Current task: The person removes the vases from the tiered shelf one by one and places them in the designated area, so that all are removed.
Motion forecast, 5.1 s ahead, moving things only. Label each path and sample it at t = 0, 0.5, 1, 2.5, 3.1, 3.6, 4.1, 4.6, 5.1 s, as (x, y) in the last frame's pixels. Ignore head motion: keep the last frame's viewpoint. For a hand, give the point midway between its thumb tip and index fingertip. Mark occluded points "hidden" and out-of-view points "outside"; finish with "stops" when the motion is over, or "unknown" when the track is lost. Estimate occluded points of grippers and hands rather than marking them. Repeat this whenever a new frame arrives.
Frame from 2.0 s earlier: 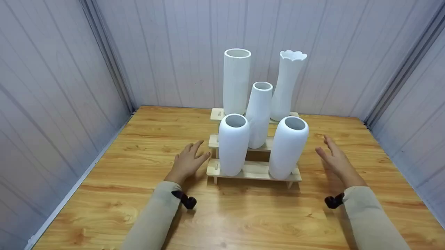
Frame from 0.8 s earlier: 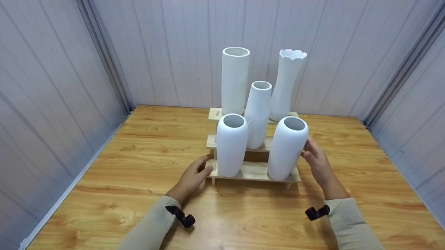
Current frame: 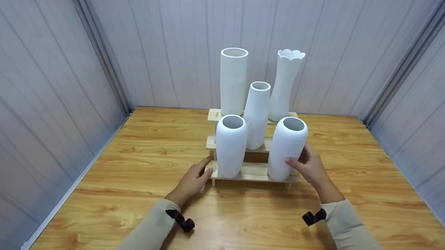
white rounded ceramic vase: (286, 148) (288, 148) (295, 150) (320, 147) (321, 149) (319, 150) (316, 147) (317, 146) (314, 143)
right hand: (286, 147) (288, 146) (295, 147) (321, 142) (322, 141) (321, 142) (319, 141) (319, 142) (316, 141)

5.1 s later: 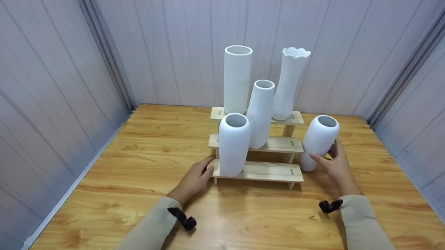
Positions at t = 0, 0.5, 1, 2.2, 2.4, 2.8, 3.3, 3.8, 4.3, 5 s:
white rounded ceramic vase: (318, 142) (317, 138) (319, 136) (322, 133) stops
right hand: (319, 141) (317, 142) (317, 139) (326, 123) (313, 125) (284, 135) (257, 149) (244, 152) (236, 150) (235, 149)

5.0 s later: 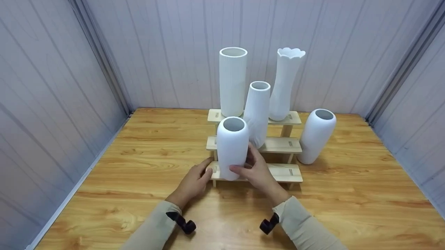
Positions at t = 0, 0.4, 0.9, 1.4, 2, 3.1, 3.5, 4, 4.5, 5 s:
white rounded ceramic vase: (232, 148) (239, 150) (251, 152) (263, 153) (277, 153) (299, 147) (311, 144) (323, 141) (333, 140) (342, 140)
right hand: (233, 151) (240, 153) (252, 156) (262, 157) (274, 157) (296, 150) (307, 147) (319, 143) (329, 140) (338, 141)

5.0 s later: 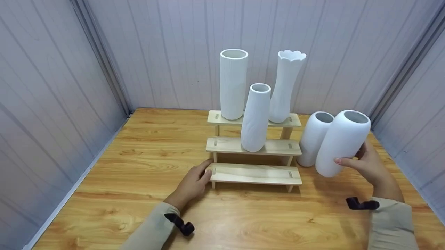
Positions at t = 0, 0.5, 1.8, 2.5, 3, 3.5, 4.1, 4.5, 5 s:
right hand: (338, 144) (342, 146) (345, 147) (344, 144) (342, 143) (342, 142) (342, 141) (342, 142) (350, 135)

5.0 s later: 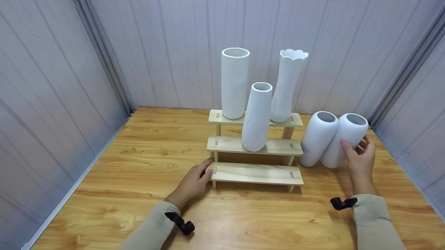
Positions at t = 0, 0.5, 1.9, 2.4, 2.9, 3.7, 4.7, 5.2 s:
tall tapered white textured vase: (257, 117) (257, 117) (257, 117) (257, 117) (257, 116) (257, 118) (267, 122) (277, 123)
right hand: (352, 135) (361, 127) (310, 122) (282, 122) (261, 124) (255, 122) (264, 126) (275, 129)

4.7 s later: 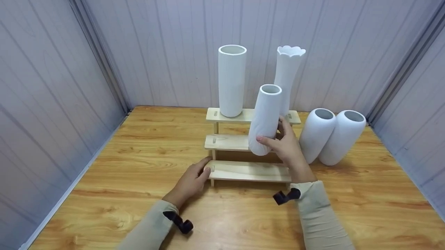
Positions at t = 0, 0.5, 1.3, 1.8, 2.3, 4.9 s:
tall tapered white textured vase: (265, 119) (275, 121) (292, 123) (306, 122) (317, 122) (388, 136)
right hand: (262, 124) (272, 126) (289, 128) (303, 125) (314, 124) (383, 139)

